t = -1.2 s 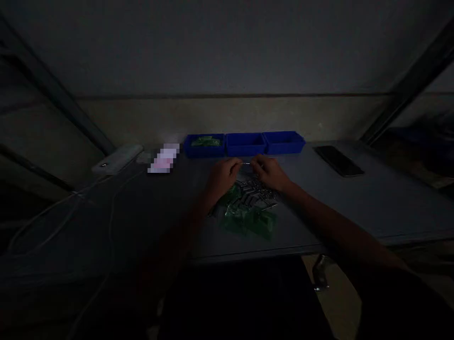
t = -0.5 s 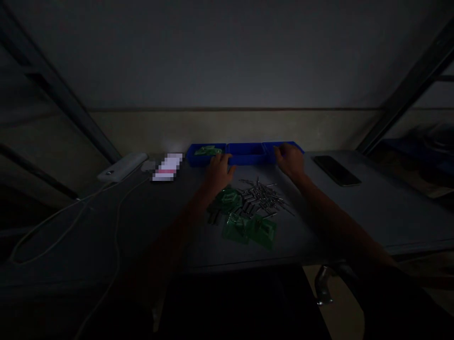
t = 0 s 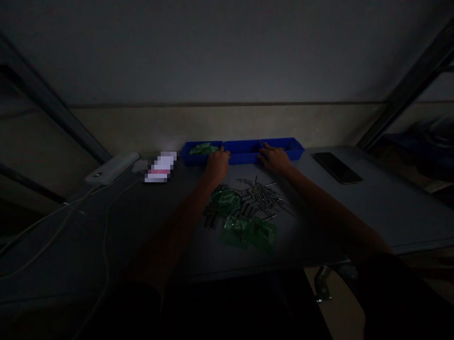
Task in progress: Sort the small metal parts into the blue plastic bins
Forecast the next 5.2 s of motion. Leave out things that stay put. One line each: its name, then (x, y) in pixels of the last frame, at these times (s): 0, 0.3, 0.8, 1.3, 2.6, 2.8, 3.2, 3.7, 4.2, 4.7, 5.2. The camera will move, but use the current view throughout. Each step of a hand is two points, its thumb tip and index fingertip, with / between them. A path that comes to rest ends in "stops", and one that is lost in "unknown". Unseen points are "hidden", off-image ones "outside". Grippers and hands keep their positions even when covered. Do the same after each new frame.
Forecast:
blue bin with green bags: (201, 153) (201, 156) (199, 163) (200, 163) (199, 167) stops
empty blue bin: (243, 151) (243, 155) (245, 158) (244, 161) stops
blue bin for metal rods: (283, 148) (286, 152) (289, 158) stops
thin metal rod: hidden hidden hidden hidden hidden hidden (248, 175) (246, 176) (280, 160) (279, 160) hidden
right hand: (258, 157)/(258, 152) (260, 162)/(259, 156) (261, 167)/(258, 157) (263, 167)/(260, 158) (263, 171)/(259, 161) (260, 172)/(256, 161) (250, 178)/(248, 178) (250, 178)/(250, 180) (286, 156)/(286, 158) (283, 157)/(282, 158) (251, 179)/(249, 180)

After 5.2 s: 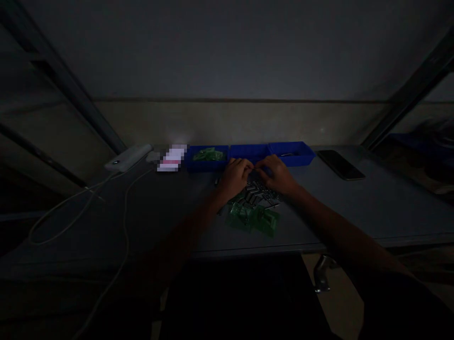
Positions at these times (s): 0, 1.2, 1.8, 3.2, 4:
left hand: (249, 169)/(253, 170) (249, 179)/(249, 181) (243, 182)/(245, 183) (247, 180)/(248, 181) (247, 182)/(247, 180)
right hand: (256, 170)/(254, 171) (281, 153)/(281, 154) (258, 167)/(258, 169) (279, 155)/(279, 154) (287, 151)/(285, 152)

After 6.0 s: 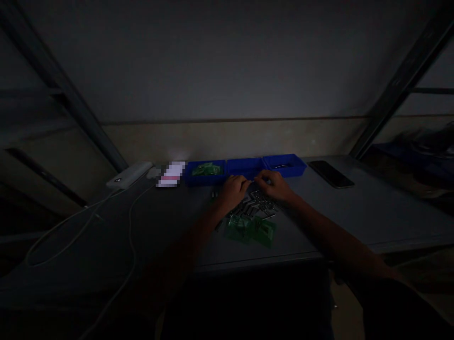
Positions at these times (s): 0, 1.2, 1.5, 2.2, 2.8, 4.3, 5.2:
thin metal rod: hidden hidden (259, 178) (279, 165) hidden hidden hidden
thin metal rod: hidden hidden hidden hidden hidden (250, 181) (280, 167)
left hand: (249, 182)/(247, 187) (253, 187)/(255, 187) (253, 177)/(258, 179) (263, 194)/(267, 194) (262, 192)/(264, 193) (244, 176)/(244, 182) (262, 201)/(263, 197)
right hand: (255, 178)/(257, 183) (261, 175)/(260, 175) (261, 180)/(259, 180) (283, 162)/(284, 166) (276, 166)/(276, 167) (255, 183)/(254, 183) (285, 163)/(284, 165)

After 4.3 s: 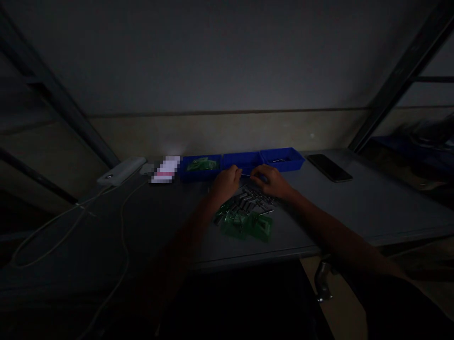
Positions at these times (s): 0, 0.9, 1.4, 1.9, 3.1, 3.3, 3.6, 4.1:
thin metal rod: (246, 176) (277, 161) hidden hidden hidden hidden hidden hidden
thin metal rod: hidden hidden hidden hidden hidden (247, 176) (249, 174) (255, 171)
left hand: (240, 171)/(240, 177) (258, 196)/(260, 192) (257, 196)/(261, 198) (253, 197)/(259, 199) (251, 185)/(252, 188) (241, 176)/(243, 179) (242, 174)/(243, 179) (250, 180)/(249, 181)
right hand: (252, 177)/(250, 178) (282, 157)/(281, 159) (282, 159)/(280, 158) (275, 159)/(276, 160) (262, 164)/(261, 168) (252, 176)/(251, 177) (254, 174)/(253, 176) (261, 163)/(262, 169)

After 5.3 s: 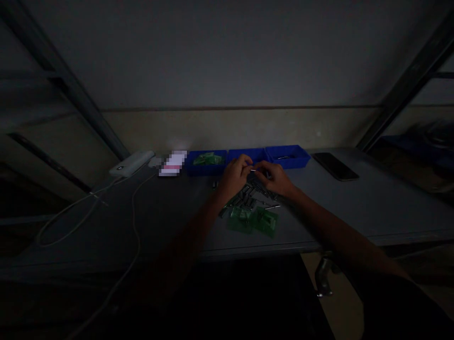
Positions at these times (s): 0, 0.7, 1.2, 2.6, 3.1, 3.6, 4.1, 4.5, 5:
thin metal rod: (253, 170) (283, 157) hidden hidden hidden hidden hidden hidden hidden
thin metal rod: hidden hidden hidden hidden hidden (248, 174) (253, 172) (279, 158) hidden
left hand: (249, 167)/(252, 164) (268, 193)/(269, 194) (267, 195)/(268, 198) (243, 178)/(245, 179) (241, 184)/(241, 184) (236, 181)/(240, 180) (247, 172)/(248, 174) (248, 179)/(249, 177) (242, 174)/(246, 175)
right hand: (253, 173)/(251, 171) (290, 154)/(293, 161) (280, 154)/(281, 155) (291, 152)/(292, 154) (269, 160)/(268, 161) (254, 176)/(251, 173) (257, 168)/(257, 173) (281, 153)/(280, 156) (263, 165)/(262, 163)

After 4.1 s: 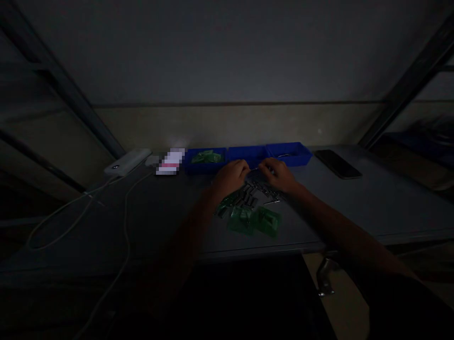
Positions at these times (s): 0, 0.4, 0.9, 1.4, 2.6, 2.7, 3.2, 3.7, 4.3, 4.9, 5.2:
thin metal rod: (254, 170) (281, 156) hidden hidden hidden hidden hidden hidden hidden hidden hidden
thin metal rod: hidden hidden hidden hidden (258, 165) (258, 164) (283, 155) (281, 156) hidden hidden hidden
left hand: (248, 170)/(249, 172) (249, 177)/(250, 176) (243, 172)/(246, 173) (251, 173)/(251, 172) (255, 170)/(252, 169) (254, 168)/(252, 168) (262, 186)/(261, 187) (258, 192)/(264, 192) (256, 175)/(257, 176) (251, 165)/(255, 167) (251, 166)/(255, 168)
right hand: (258, 167)/(258, 172) (282, 151)/(282, 154) (264, 164)/(263, 161) (260, 165)/(261, 170) (263, 159)/(262, 166) (263, 159)/(263, 167) (289, 148)/(289, 155) (285, 152)/(285, 153) (265, 160)/(264, 164) (261, 165)/(260, 170) (259, 168)/(258, 171)

